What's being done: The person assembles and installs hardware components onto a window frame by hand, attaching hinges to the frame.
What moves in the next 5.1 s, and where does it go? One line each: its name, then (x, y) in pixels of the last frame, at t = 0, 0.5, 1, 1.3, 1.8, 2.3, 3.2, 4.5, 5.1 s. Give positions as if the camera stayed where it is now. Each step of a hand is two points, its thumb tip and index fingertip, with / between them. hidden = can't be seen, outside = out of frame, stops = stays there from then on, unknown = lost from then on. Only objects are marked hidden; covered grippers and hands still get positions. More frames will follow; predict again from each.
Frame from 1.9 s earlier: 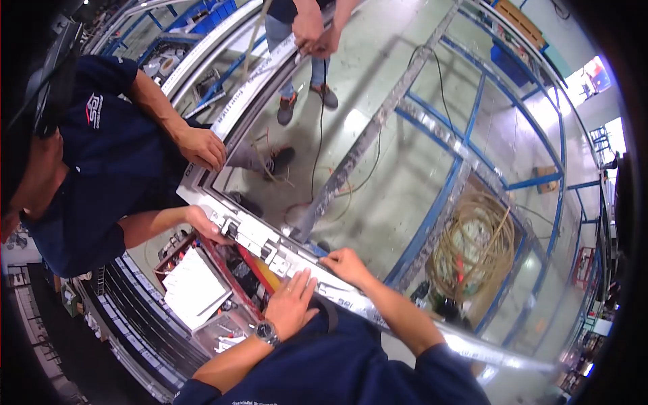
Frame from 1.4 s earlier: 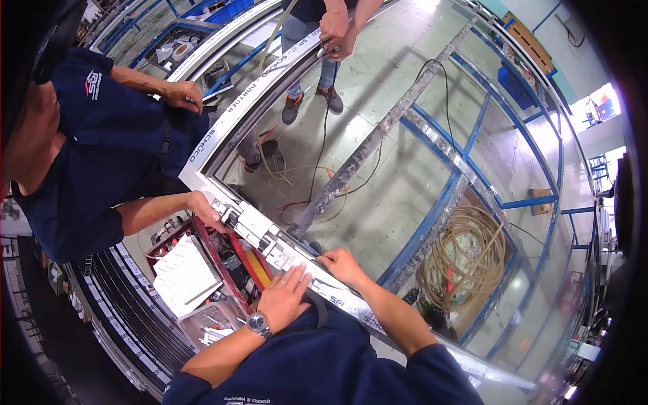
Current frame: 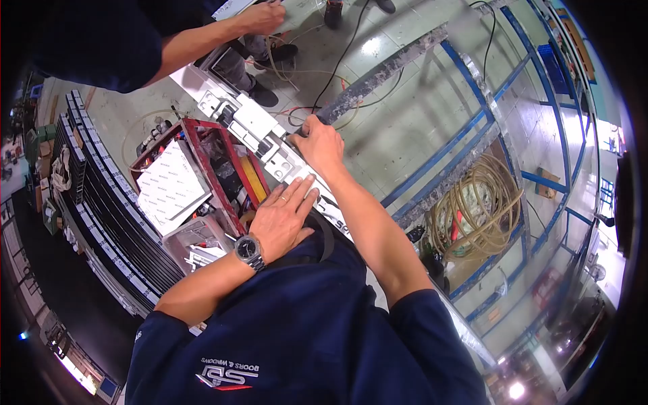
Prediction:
left hand: (309, 233)/(316, 192) (312, 233)/(316, 189) (302, 218)/(312, 185) (302, 217)/(312, 187) (316, 227)/(316, 189) (320, 228)/(326, 191) (379, 223)/(373, 216) (226, 283)/(214, 284) (212, 254)/(188, 267)
right hand: (291, 141)/(308, 135) (275, 124)/(283, 118) (233, 88)/(237, 89) (219, 75)/(223, 76) (224, 80)/(228, 82) (324, 168)/(317, 141) (413, 259)/(424, 238) (398, 245)/(393, 230) (313, 257)/(308, 244)

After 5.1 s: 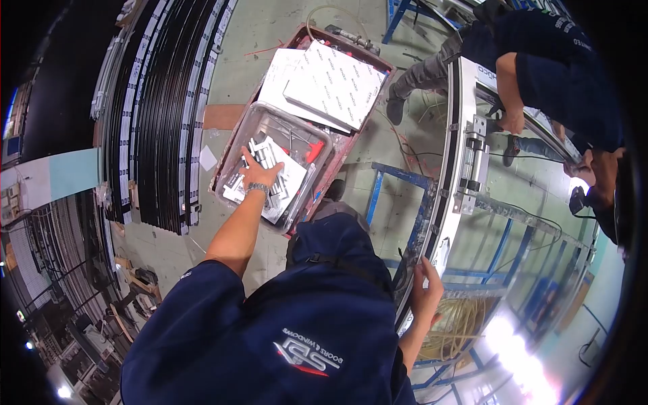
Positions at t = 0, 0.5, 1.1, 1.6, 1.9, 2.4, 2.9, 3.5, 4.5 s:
silver metal hinge: (266, 162) (264, 174) (219, 237) (228, 240) (255, 214) (410, 214) (465, 310) (464, 303) (459, 259)
printed instruction sheet: (276, 180) (276, 180) (264, 182) (280, 102) (289, 98) stops
left hand: (282, 166)/(240, 147) (270, 170)/(238, 155) (222, 236)/(196, 225) (232, 240)/(203, 224) (260, 216)/(228, 191) (409, 221)/(396, 177) (473, 305)/(478, 285) (475, 295)/(483, 272) (476, 230)/(463, 232)
right hand: (419, 270)/(424, 258) (406, 262)/(412, 247) (295, 169)/(297, 160) (316, 94)/(317, 90) (301, 134)/(306, 108) (400, 249)/(415, 210) (470, 337)/(474, 304) (467, 325)/(471, 301) (462, 273)/(458, 257)

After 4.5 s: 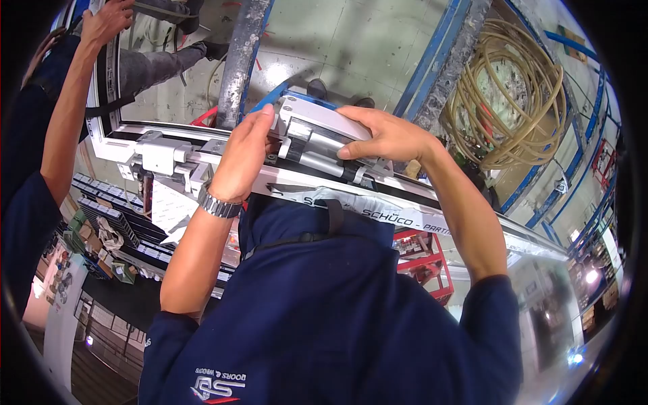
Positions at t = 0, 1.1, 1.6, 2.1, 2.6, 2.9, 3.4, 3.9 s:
silver metal hinge: (321, 142) (308, 156) (296, 174) (301, 191) (321, 192) (320, 192) (317, 195) (315, 207)
left hand: (267, 107)/(281, 116) (307, 112)/(276, 141) (312, 132)/(292, 148) (314, 170)/(317, 163) (318, 172)/(313, 166) (318, 171)/(315, 164) (317, 166)/(311, 153) (320, 199)/(311, 158)
right hand: (340, 157)/(331, 123) (332, 189)/(324, 144) (332, 200)/(322, 159) (328, 214)/(313, 191) (361, 236)/(376, 199) (368, 232)/(368, 198) (377, 220)/(381, 216) (368, 237)/(370, 234)

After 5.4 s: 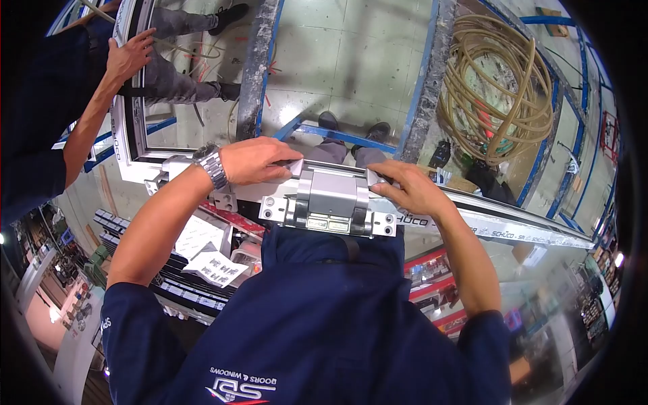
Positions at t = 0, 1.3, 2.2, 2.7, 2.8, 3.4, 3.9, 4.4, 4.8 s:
left hand: (288, 177)/(299, 154) (322, 220)/(322, 223) (327, 225)/(321, 221) (328, 228)/(316, 217) (328, 228)/(315, 217) (329, 226)/(317, 215) (327, 226)/(319, 217) (328, 218)/(330, 218) (327, 218)/(332, 224)
right hand: (375, 188)/(371, 167) (376, 188)/(369, 163) (376, 185)/(367, 159) (377, 186)/(365, 159) (377, 187)/(364, 160) (378, 190)/(366, 163) (370, 177)/(348, 153) (313, 164)/(295, 159) (313, 162)/(295, 157)

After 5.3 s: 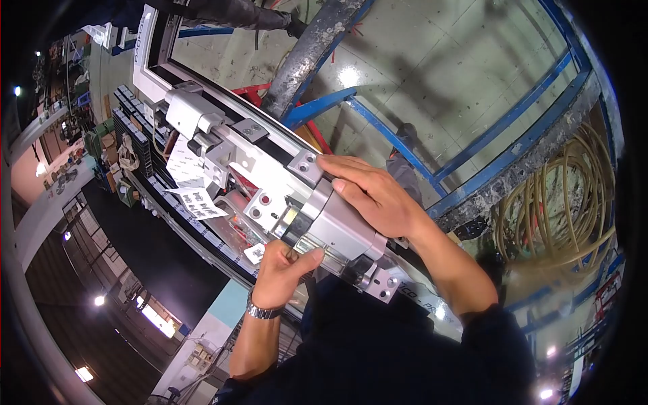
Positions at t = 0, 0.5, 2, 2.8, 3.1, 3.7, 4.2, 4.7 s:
silver metal hinge: (335, 229) (334, 230) (334, 232) (336, 228) (335, 230) (339, 227) (340, 225) (343, 213)
left hand: (319, 252)/(293, 274) (318, 251)/(320, 240) (312, 243)/(315, 229) (248, 192)/(305, 157) (250, 177)/(318, 158) (263, 173)/(320, 160) (248, 179)/(332, 165) (250, 186)/(334, 165)
right hand: (338, 185)/(323, 162) (336, 187)/(324, 164) (397, 258)/(397, 229) (384, 276)/(398, 228) (391, 271)/(399, 228) (381, 266)/(405, 228) (383, 271)/(404, 228) (379, 276)/(401, 226)

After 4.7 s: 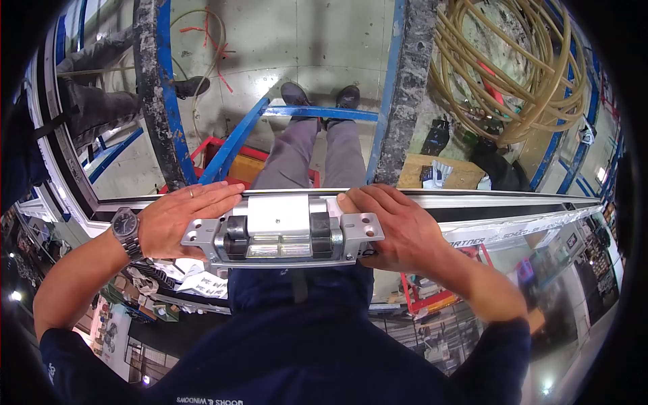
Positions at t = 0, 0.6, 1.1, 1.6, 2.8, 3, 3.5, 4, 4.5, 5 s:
silver metal hinge: (279, 228) (284, 222) (281, 230) (303, 227) (295, 222) (291, 220) (279, 224) (279, 241) (277, 241) (277, 232)
left hand: (200, 259)/(240, 195) (281, 295)/(282, 241) (262, 252)/(268, 238) (292, 280)/(289, 192) (267, 262)/(307, 188) (288, 253)/(303, 205) (286, 242)/(290, 234) (292, 282)/(268, 255) (282, 286)/(260, 257) (288, 269)/(256, 248)
right hand: (364, 255)/(341, 200) (362, 254)/(342, 203) (379, 262)/(343, 204) (383, 251)/(349, 200) (373, 242)/(340, 188) (371, 243)/(334, 190) (368, 241)/(337, 196) (357, 199)/(338, 193) (356, 209)/(339, 198) (360, 213)/(335, 190)

